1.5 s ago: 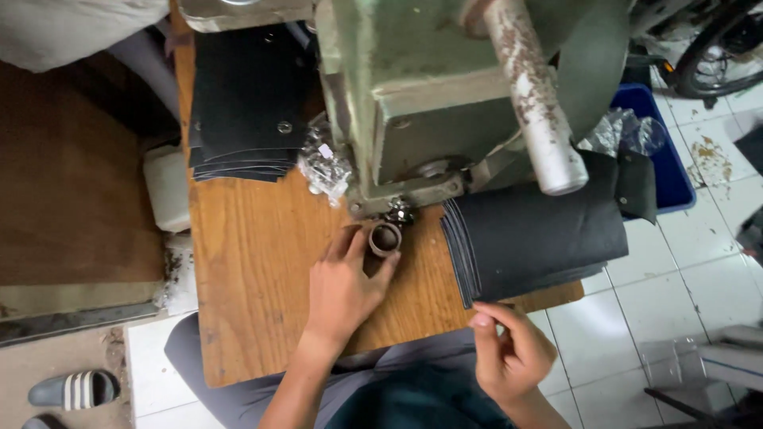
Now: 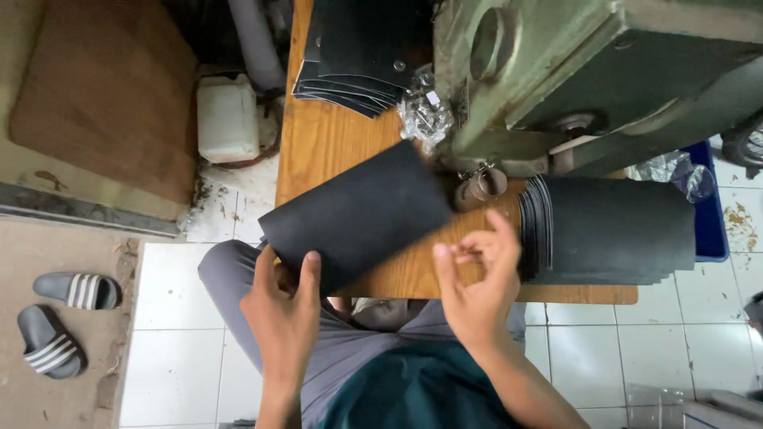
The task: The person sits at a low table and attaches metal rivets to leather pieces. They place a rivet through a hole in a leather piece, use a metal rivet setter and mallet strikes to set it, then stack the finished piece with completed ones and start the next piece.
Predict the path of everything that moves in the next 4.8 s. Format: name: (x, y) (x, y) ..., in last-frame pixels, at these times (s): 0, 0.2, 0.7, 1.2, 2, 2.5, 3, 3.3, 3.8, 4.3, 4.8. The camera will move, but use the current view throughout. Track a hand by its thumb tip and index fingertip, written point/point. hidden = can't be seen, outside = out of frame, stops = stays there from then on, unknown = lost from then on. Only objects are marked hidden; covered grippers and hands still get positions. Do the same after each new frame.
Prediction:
black leather piece with blue backing: (355, 219) (335, 222) (336, 219) (336, 218) (348, 215) stops
rusty cylindrical metal setter: (480, 189) (480, 189) (476, 198) (507, 198) (511, 203) (524, 197) stops
round metal snap rivet: hidden hidden hidden hidden hidden hidden (433, 201) (419, 222) (400, 241) (396, 275) (470, 242)
left hand: (311, 258)/(283, 243) (301, 258)/(266, 253) (298, 256)/(263, 250) (300, 257)/(265, 252) (464, 211)/(465, 187) (440, 202)/(437, 189) (430, 212)/(434, 198) (419, 229)/(425, 216) (399, 248)/(399, 231) (393, 262)/(394, 265) (463, 207)/(462, 191)
right hand: (442, 244)/(490, 210) (453, 215)/(518, 180) (456, 210)/(483, 218) (489, 220)/(552, 195) (493, 228)/(512, 202) (477, 222)/(488, 195) (462, 223)/(477, 197) (442, 228)/(450, 210) (407, 248)/(405, 234) (408, 279)/(406, 271) (476, 249)/(475, 239)

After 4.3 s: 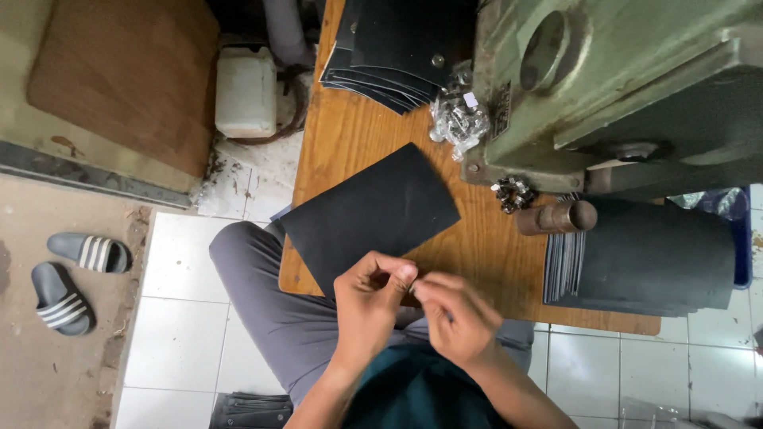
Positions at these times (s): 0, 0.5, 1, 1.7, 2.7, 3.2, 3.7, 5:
black leather piece with blue backing: (370, 217) (370, 217) (370, 217) (370, 217) (389, 217) (386, 215) (378, 211) (352, 202)
round metal snap rivet: (411, 285) (495, 260) (447, 256) (422, 264) (387, 260) (373, 259) (363, 278) (328, 263)
clump of metal snap rivets: (513, 193) (513, 193) (513, 193) (513, 193) (513, 193) (513, 193) (513, 193) (497, 193)
left hand: (410, 271)/(410, 275) (490, 222)/(490, 205) (440, 251)/(446, 245) (418, 261)/(423, 263) (324, 263)/(318, 247) (351, 277)/(338, 254) (331, 264)/(351, 259) (322, 260)/(284, 246)
right hand: (423, 290)/(423, 283) (498, 268)/(498, 258) (453, 267)/(455, 248) (423, 268)/(425, 260) (380, 261)/(378, 259) (382, 258)/(377, 251) (368, 277)/(366, 276) (483, 203)/(503, 183)

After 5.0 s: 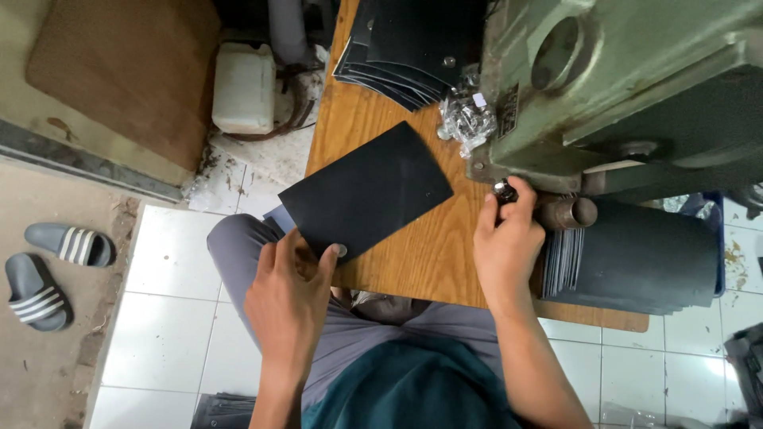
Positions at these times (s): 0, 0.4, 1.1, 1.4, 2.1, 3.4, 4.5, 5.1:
round metal snap rivet: (340, 250) (340, 250) (340, 250) (340, 250) (340, 250) (340, 250) (326, 258) (292, 174)
round metal snap rivet: hidden (496, 198) (491, 231) (504, 231) (432, 233) (440, 276) (436, 215) (415, 258)
clump of metal snap rivets: (505, 192) (509, 193) (487, 213) (490, 222) (509, 201) stops
left hand: (332, 249)/(294, 233) (320, 249)/(312, 234) (474, 238)/(483, 214) (473, 243)/(484, 213) (432, 247)/(435, 226) (440, 282)/(434, 272) (315, 231)/(295, 209) (375, 236)/(394, 238)
right hand: (491, 201)/(512, 182) (493, 208)/(503, 203) (494, 241)/(498, 236) (507, 239)/(508, 233) (490, 233)/(496, 230) (444, 277)/(438, 273) (434, 212)/(432, 213) (419, 250)/(414, 254)

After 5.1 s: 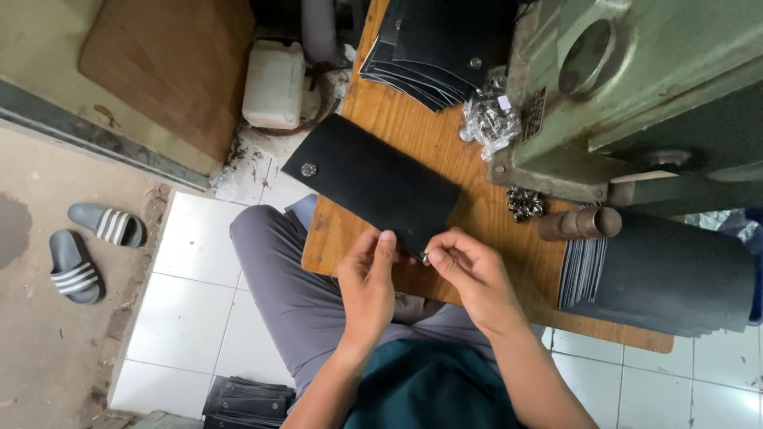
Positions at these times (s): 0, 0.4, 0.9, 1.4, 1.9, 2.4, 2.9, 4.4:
black leather piece with blue backing: (374, 186) (388, 198) (390, 200) (394, 191) (399, 205) (390, 205) (399, 246) (396, 244)
rusty cylindrical metal setter: (581, 224) (581, 224) (581, 224) (581, 224) (581, 224) (581, 224) (581, 224) (372, 229)
round metal snap rivet: (309, 170) (330, 170) (338, 174) (342, 174) (341, 192) (329, 182) hidden hidden
round metal snap rivet: (426, 257) (427, 258) (429, 260) (436, 254) (445, 254) (436, 252) hidden hidden
left hand: (386, 234)/(406, 237) (396, 248)/(413, 263) (403, 253)/(412, 270) (407, 252)/(423, 266) (422, 256)/(436, 275) (412, 249)/(430, 273) (311, 241)/(306, 226) (342, 254)/(326, 225)
right hand: (430, 251)/(425, 254) (429, 255)/(426, 259) (428, 252)/(425, 259) (437, 248)/(443, 255) (451, 249)/(467, 242) (429, 271)/(432, 243) (483, 208)/(481, 232) (364, 235)/(369, 199)

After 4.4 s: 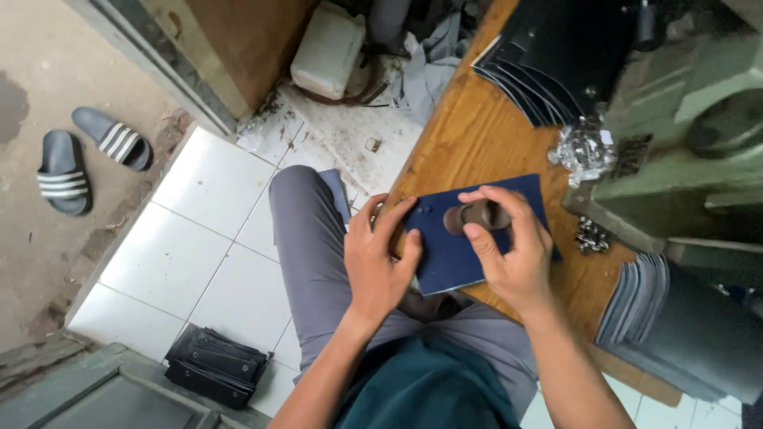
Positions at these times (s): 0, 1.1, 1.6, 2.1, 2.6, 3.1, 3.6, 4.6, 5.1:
black leather piece with blue backing: (477, 238) (469, 237) (484, 239) (487, 241) (481, 237) (492, 233) (486, 238) (482, 238) (479, 239)
rusty cylindrical metal setter: (475, 217) (436, 209) (460, 219) (470, 202) (458, 198) (435, 218) (461, 213) (467, 211) (457, 210)
left hand: (419, 232)/(415, 199) (419, 230)/(404, 192) (424, 232)/(412, 193) (426, 232)/(419, 197) (425, 233)/(412, 196) (422, 239)/(368, 184) (430, 236)/(413, 196) stops
right hand: (465, 220)/(482, 187) (403, 218)/(413, 186) (430, 210)/(434, 201) (470, 180)/(476, 179) (471, 169)/(473, 177) (409, 205)/(415, 209) (460, 193)/(465, 195) (463, 192)/(468, 193) (445, 193)/(449, 194)

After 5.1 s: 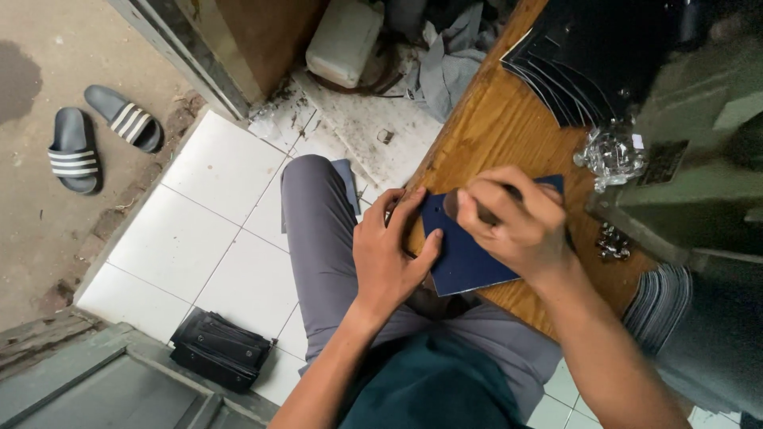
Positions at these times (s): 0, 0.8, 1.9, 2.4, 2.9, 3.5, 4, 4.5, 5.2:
black leather piece with blue backing: (495, 238) (499, 242) (465, 235) (458, 232) stops
rusty cylindrical metal setter: (475, 207) (511, 207) (579, 218) (520, 193) (582, 222) (543, 216) (587, 230) (570, 218) (549, 204)
left hand: (442, 232)/(424, 189) (440, 234)/(427, 191) (498, 273)/(514, 212) (492, 272)/(505, 209) (491, 278)/(497, 200) (490, 278)/(494, 191) (488, 277)/(497, 199) (491, 276)/(498, 201) (491, 275)/(484, 203)
right hand: (464, 190)/(467, 191) (500, 181)/(507, 186) (615, 184)/(586, 197) (502, 177)/(504, 197) (645, 209)/(612, 209) (593, 197)/(567, 203) (629, 210)/(607, 215) (571, 201)/(560, 210) (528, 189)/(523, 209)

